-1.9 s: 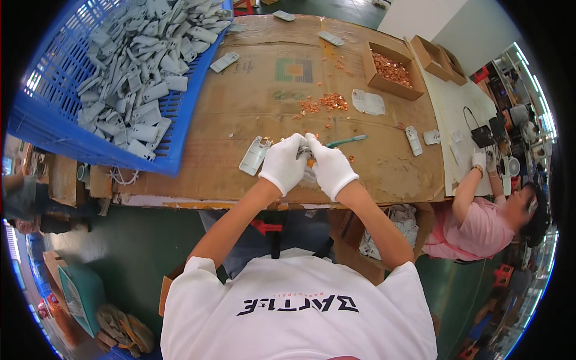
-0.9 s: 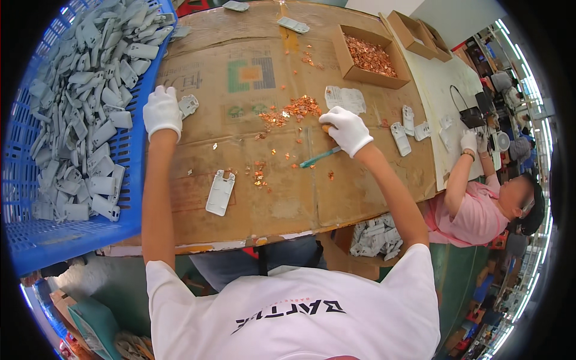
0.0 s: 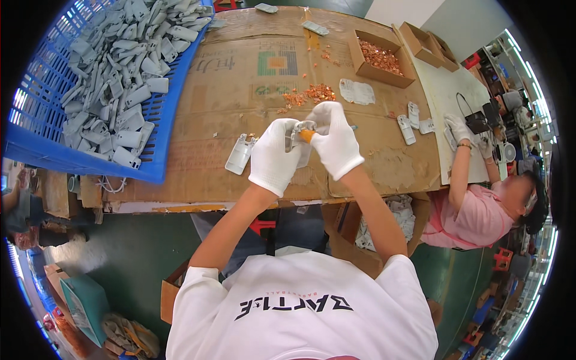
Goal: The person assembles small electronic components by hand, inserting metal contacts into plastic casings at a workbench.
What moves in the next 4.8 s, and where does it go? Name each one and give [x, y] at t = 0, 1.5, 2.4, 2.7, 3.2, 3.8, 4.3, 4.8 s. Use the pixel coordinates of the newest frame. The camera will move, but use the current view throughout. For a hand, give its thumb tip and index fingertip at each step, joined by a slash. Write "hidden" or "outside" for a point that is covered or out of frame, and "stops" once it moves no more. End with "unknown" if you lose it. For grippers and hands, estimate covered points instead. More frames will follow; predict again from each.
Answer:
grey plastic casing: [301, 140] [327, 141] [336, 131] [329, 126] [319, 131] [397, 99] [413, 112] [413, 112]
left hand: [299, 144]/[295, 123] [320, 137]/[315, 136] [328, 130]/[332, 115] [325, 132]/[322, 111] [318, 134]/[312, 114] [213, 68]/[195, 56] [167, 97]/[155, 98] [142, 93]/[127, 99]
right hand: [306, 129]/[310, 121] [330, 149]/[327, 130] [339, 140]/[343, 112] [333, 139]/[330, 115] [327, 141]/[317, 124] [404, 104]/[400, 93] [314, 106]/[299, 95] [290, 119]/[278, 110]

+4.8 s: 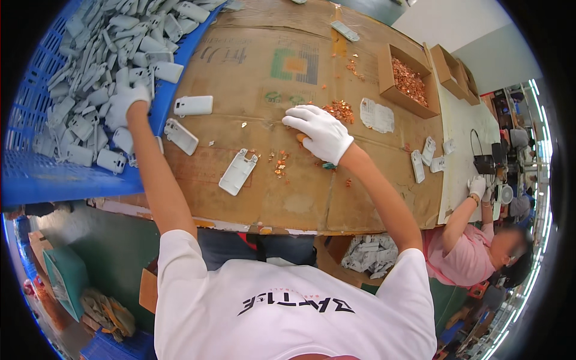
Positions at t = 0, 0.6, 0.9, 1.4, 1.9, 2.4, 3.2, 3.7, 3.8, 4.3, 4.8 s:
grey plastic casing: hidden hidden hidden [213, 102] [287, 153] [310, 171] [316, 177] [323, 181] stops
left hand: [139, 75]/[123, 79] [160, 80]/[142, 82] [206, 91]/[196, 82] [217, 110]/[216, 103] [294, 159]/[286, 138] [309, 181]/[308, 167] [318, 174]/[318, 167] [319, 180]/[324, 174] [319, 180]/[323, 176] [324, 194]/[325, 172] [322, 199]/[323, 172]
right hand: [302, 135]/[290, 123] [314, 129]/[306, 122] [313, 134]/[310, 132] [312, 141]/[310, 135] [298, 156]/[300, 144] [316, 174]/[316, 166] [327, 192]/[332, 169] [331, 199]/[338, 180] [332, 202]/[336, 183] [338, 201]/[350, 178] [323, 203]/[322, 188]

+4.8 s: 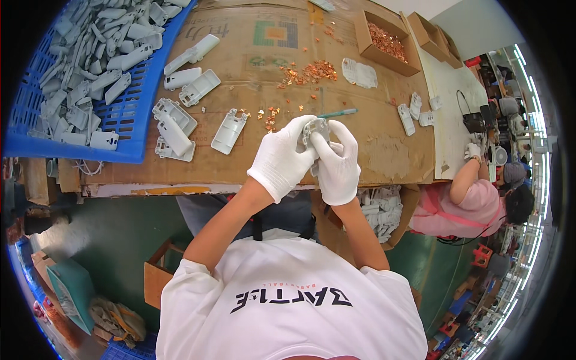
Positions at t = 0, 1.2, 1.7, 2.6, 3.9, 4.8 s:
grey plastic casing: [315, 140] [418, 103] [418, 103] [418, 103] hidden hidden
grey plastic casing: [199, 87] [218, 94] [221, 87] [289, 135] [300, 162] [286, 172]
left hand: [314, 146]/[311, 121] [210, 97]/[213, 96] [219, 89]/[213, 75] [285, 132]/[286, 109] [289, 165]/[297, 146] [291, 175]/[286, 152]
right hand: [316, 156]/[312, 138] [290, 95]/[285, 91] [294, 92]/[290, 89] [289, 122]/[292, 115] [301, 155]/[301, 150] [304, 190]/[294, 168]

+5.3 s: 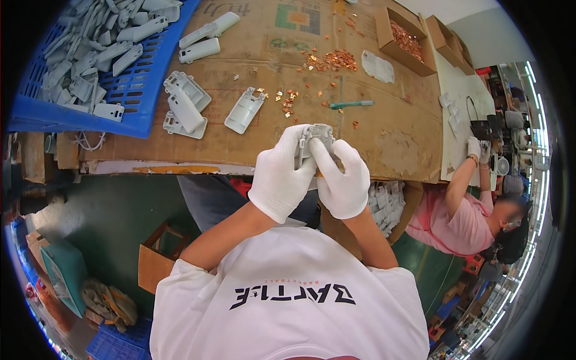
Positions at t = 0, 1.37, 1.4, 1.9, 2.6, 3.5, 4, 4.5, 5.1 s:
grey plastic casing: [312, 148] [411, 118] [422, 120] [435, 116] stops
grey plastic casing: [184, 110] [184, 110] [184, 110] [180, 94] [258, 90] [293, 98] [302, 217] [306, 229] [317, 214]
left hand: [315, 154]/[311, 129] [289, 121]/[274, 91] [254, 106]/[234, 83] [189, 94]/[169, 86] [250, 98]/[250, 74] [295, 103]/[289, 84] [290, 216]/[293, 211] [296, 222]/[296, 219] [295, 216]/[297, 193]
right hand: [320, 169]/[314, 144] [409, 124]/[409, 114] [423, 125]/[423, 117] [336, 80]/[341, 78] [343, 78]/[347, 75] [300, 102]/[304, 87] [305, 219]/[305, 215] [309, 234]/[303, 219] [328, 204]/[326, 188]

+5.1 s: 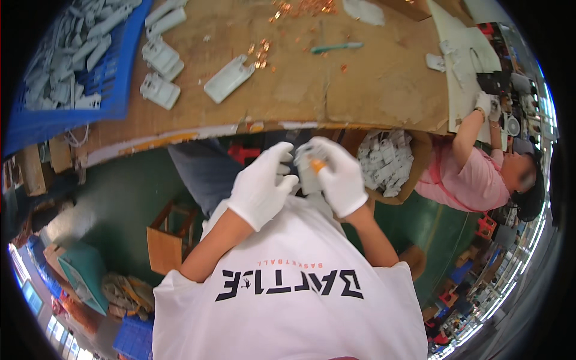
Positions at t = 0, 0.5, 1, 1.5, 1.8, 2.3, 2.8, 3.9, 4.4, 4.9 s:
grey plastic casing: [308, 169] [336, 122] [325, 121] [319, 118] [326, 110] [360, 75] [424, 44] stops
grey plastic casing: [161, 56] [161, 56] [161, 56] [161, 56] [161, 56] [161, 56] [160, 55] [275, 95] [279, 98] [284, 109]
teal pen-shaped tool: [337, 47] [337, 47] [337, 47] [337, 47] [337, 47] [337, 47] [337, 47] [320, 42] [337, 43] [337, 43]
left hand: [286, 174]/[285, 148] [303, 151]/[297, 119] [312, 142]/[313, 111] [312, 143]/[309, 109] [320, 134]/[316, 101] [334, 91]/[313, 49] [163, 52]/[153, 47] [266, 99]/[264, 64] [275, 100]/[269, 69] [280, 112]/[278, 88]
right hand: [323, 158]/[319, 141] [342, 117]/[334, 106] [326, 137]/[331, 114] [327, 143]/[322, 117] [333, 125]/[330, 107] [380, 81]/[374, 67] [359, 54]/[358, 45] [326, 59]/[325, 56] [303, 77]/[299, 70] [293, 102]/[295, 87]

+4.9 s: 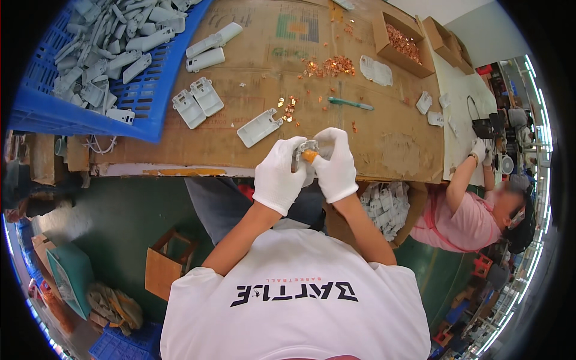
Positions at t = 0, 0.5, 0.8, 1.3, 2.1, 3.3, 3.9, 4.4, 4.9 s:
grey plastic casing: [305, 160] [304, 225] [305, 226] [421, 125] stops
grey plastic casing: [206, 96] [206, 96] [206, 96] [206, 96] [228, 100] [258, 134] [245, 135] [250, 136] [253, 135]
left hand: [300, 162]/[301, 141] [300, 220]/[302, 209] [298, 220]/[300, 216] [226, 105]/[215, 85] [229, 102]/[222, 87] [260, 135]/[252, 115] [250, 139]/[242, 121] [256, 138]/[249, 120] [260, 127]/[248, 109]
right hand: [312, 154]/[314, 141] [309, 220]/[308, 214] [311, 229]/[308, 222] [424, 124]/[426, 120] [292, 107]/[285, 104] [296, 105]/[291, 100] [290, 94]/[285, 89] [283, 101]/[284, 98] [270, 117]/[269, 111]

